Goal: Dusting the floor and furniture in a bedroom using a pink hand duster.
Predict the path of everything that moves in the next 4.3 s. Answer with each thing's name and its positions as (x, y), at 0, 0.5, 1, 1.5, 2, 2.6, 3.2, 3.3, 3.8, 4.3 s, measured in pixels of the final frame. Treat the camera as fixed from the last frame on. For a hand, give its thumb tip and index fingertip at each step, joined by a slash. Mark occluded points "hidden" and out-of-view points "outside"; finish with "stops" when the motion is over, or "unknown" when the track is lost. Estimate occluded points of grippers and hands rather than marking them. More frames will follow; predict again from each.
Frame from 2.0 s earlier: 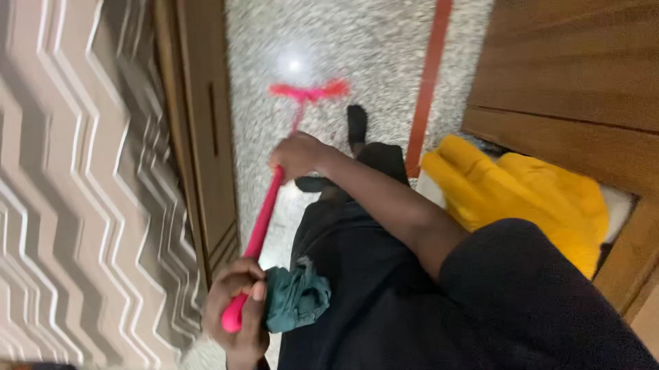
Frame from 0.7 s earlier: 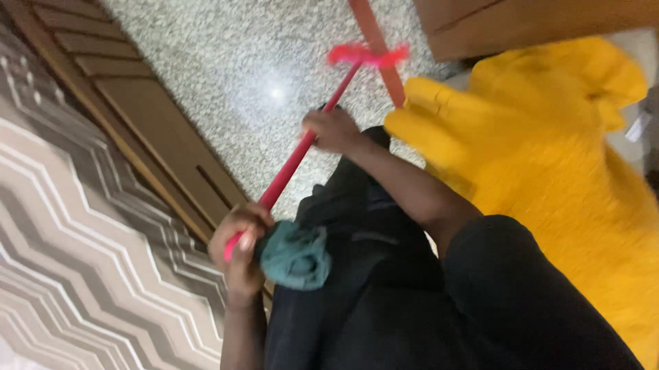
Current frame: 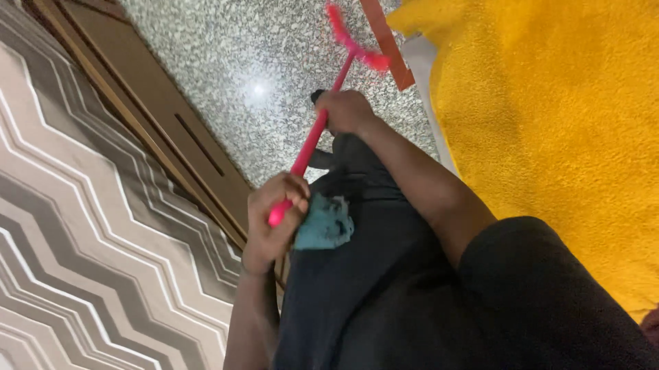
pink long-handled duster: (321, 121) (338, 170) (346, 192) (377, 177) (372, 262) (330, 234) (370, 311) (356, 294) (380, 297) outside
crumpled teal cloth: (324, 222) (335, 250) (383, 266) (432, 282) (459, 344) (411, 294) outside outside outside outside
left hand: (304, 201)/(294, 204) (323, 225)/(316, 229) (368, 253)/(366, 258) (411, 271)/(409, 274) (448, 348)/(445, 354) (393, 288)/(388, 294) outside outside outside outside
right hand: (327, 125)/(322, 114) (340, 174)/(341, 162) (345, 188)/(345, 181) (368, 176)/(375, 165) (371, 257)/(367, 244) (334, 222)/(324, 220) (373, 300)/(366, 288) (359, 283)/(355, 272) (377, 273)/(373, 269) (391, 332)/(388, 328)

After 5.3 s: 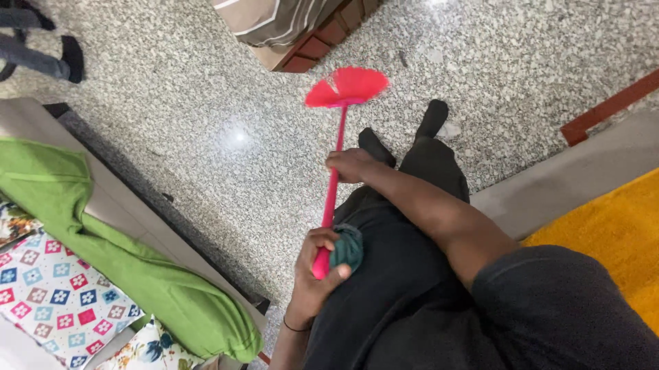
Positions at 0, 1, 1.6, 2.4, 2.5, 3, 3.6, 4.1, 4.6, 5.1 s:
pink long-handled duster: (334, 175) (496, 121) (548, 76) (463, 142) (452, 156) (409, 181) (406, 174) (384, 240) (375, 215) (309, 316)
crumpled teal cloth: (347, 248) (577, 207) (549, 149) (413, 189) (407, 198) (343, 218) (367, 239) (384, 351) (378, 309) outside
left hand: (349, 268)/(334, 248) (577, 196)/(566, 183) (555, 131)/(547, 114) (416, 173)/(423, 167) (413, 182)/(419, 178) (345, 212)/(345, 202) (365, 216)/(362, 217) (372, 344)/(363, 342) (378, 294)/(366, 291) outside
right hand: (338, 180)/(336, 172) (436, 144)/(442, 131) (486, 86)/(503, 74) (435, 126)/(454, 125) (429, 138)/(446, 139) (358, 170)/(365, 168) (387, 168)/(397, 160) (365, 225)/(375, 218) (370, 206)/(371, 201) (313, 295)/(312, 289)

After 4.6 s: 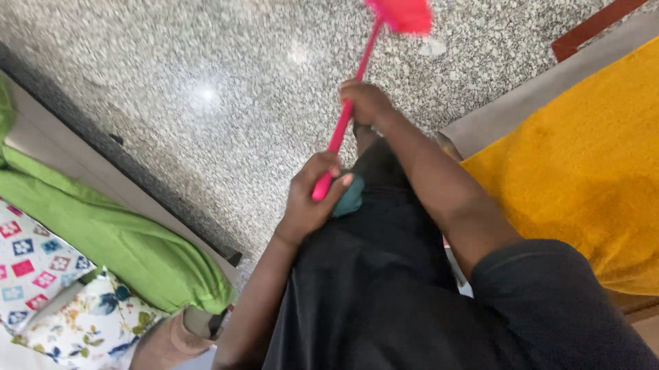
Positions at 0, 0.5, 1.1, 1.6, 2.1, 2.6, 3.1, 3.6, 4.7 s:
pink long-handled duster: (348, 105) (272, 230) (328, 189) (305, 91) (191, 178) (280, 210) (242, 308) (238, 353) outside
crumpled teal cloth: (349, 196) (289, 323) (294, 280) (276, 172) (210, 247) (281, 297) outside outside outside
left hand: (348, 179)/(334, 175) (282, 314)/(272, 316) (295, 266)/(291, 262) (272, 159)/(269, 155) (200, 242)/(193, 245) (266, 290)/(269, 286) outside outside outside
right hand: (345, 112)/(345, 106) (280, 219)/(279, 211) (332, 171)/(337, 167) (315, 91)/(316, 86) (213, 184)/(209, 174) (300, 190)/(304, 180) (265, 263)/(255, 250) (252, 300)/(250, 302) (246, 346)/(247, 346)

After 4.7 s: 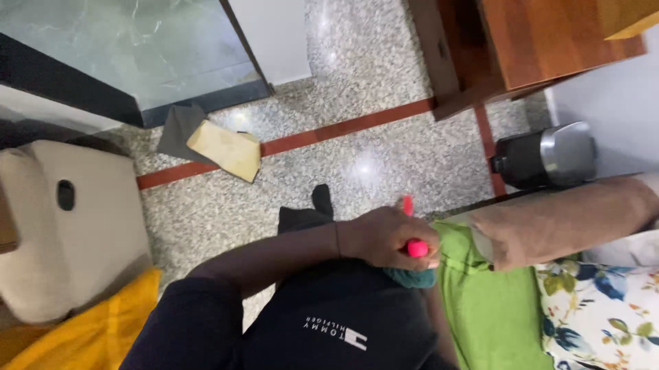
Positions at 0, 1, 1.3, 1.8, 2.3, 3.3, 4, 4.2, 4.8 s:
pink long-handled duster: (411, 216) (462, 49) outside outside outside outside outside outside outside
crumpled teal cloth: (411, 275) (525, 41) outside outside outside outside outside outside outside
left hand: (432, 269)/(427, 258) (526, 47)/(508, 29) outside outside outside outside outside outside outside
right hand: (411, 240)/(414, 232) (432, 84)/(430, 74) (415, 27)/(418, 24) outside outside outside outside outside (427, 19)/(424, 14)

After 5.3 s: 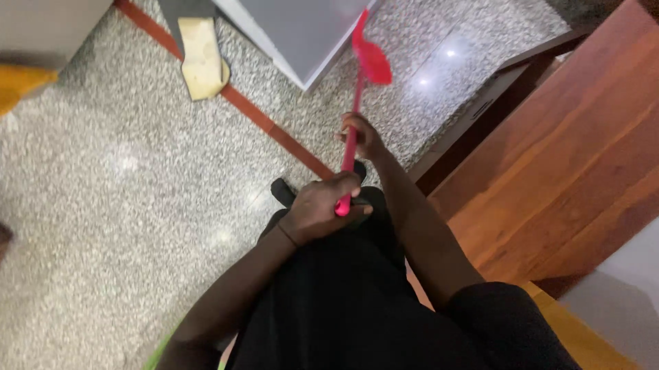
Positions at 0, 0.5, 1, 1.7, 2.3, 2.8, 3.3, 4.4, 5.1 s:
pink long-handled duster: (352, 132) (274, 196) (207, 210) (172, 200) outside outside outside outside outside
crumpled teal cloth: (359, 209) (262, 283) (187, 285) (103, 269) outside outside outside outside outside
left hand: (369, 212)/(353, 193) (269, 288)/(256, 268) (192, 279)/(183, 267) (98, 253)/(103, 250) outside outside outside outside outside
right hand: (337, 137)/(344, 130) (282, 194)/(287, 182) (233, 195)/(234, 196) (216, 188)/(217, 182) (44, 161)/(35, 144) (57, 208)/(59, 198) (37, 189)/(33, 188) (29, 171)/(27, 164) outside

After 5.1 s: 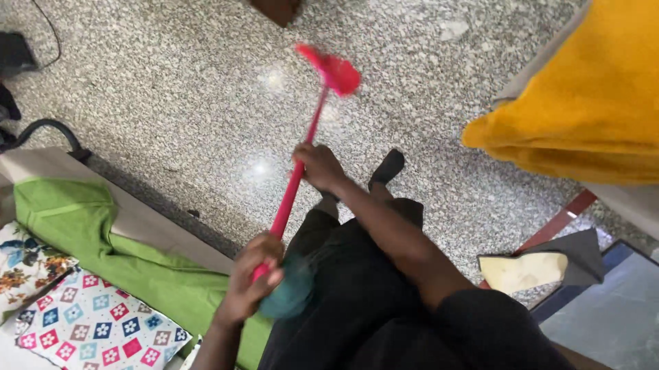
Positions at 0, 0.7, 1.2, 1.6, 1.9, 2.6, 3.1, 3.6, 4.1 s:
pink long-handled duster: (299, 169) (276, 132) (143, 163) (259, 213) (259, 223) (243, 253) (92, 217) (78, 256) (76, 258)
crumpled teal cloth: (289, 289) (211, 194) (112, 270) (142, 290) (208, 326) (142, 325) outside outside (19, 360)
left hand: (285, 269)/(273, 266) (213, 174)/(214, 178) (109, 248)/(107, 246) (134, 267)/(138, 266) (217, 307)/(211, 303) (143, 310)/(147, 308) (5, 290)/(2, 288) outside (27, 353)/(15, 346)
right hand: (293, 172)/(299, 162) (293, 138)/(295, 131) (166, 166)/(174, 156) (276, 199)/(281, 193) (277, 187)/(277, 185) (270, 230)/(274, 223) (127, 200)/(130, 196) (127, 237)/(131, 232) (109, 234)/(115, 229)

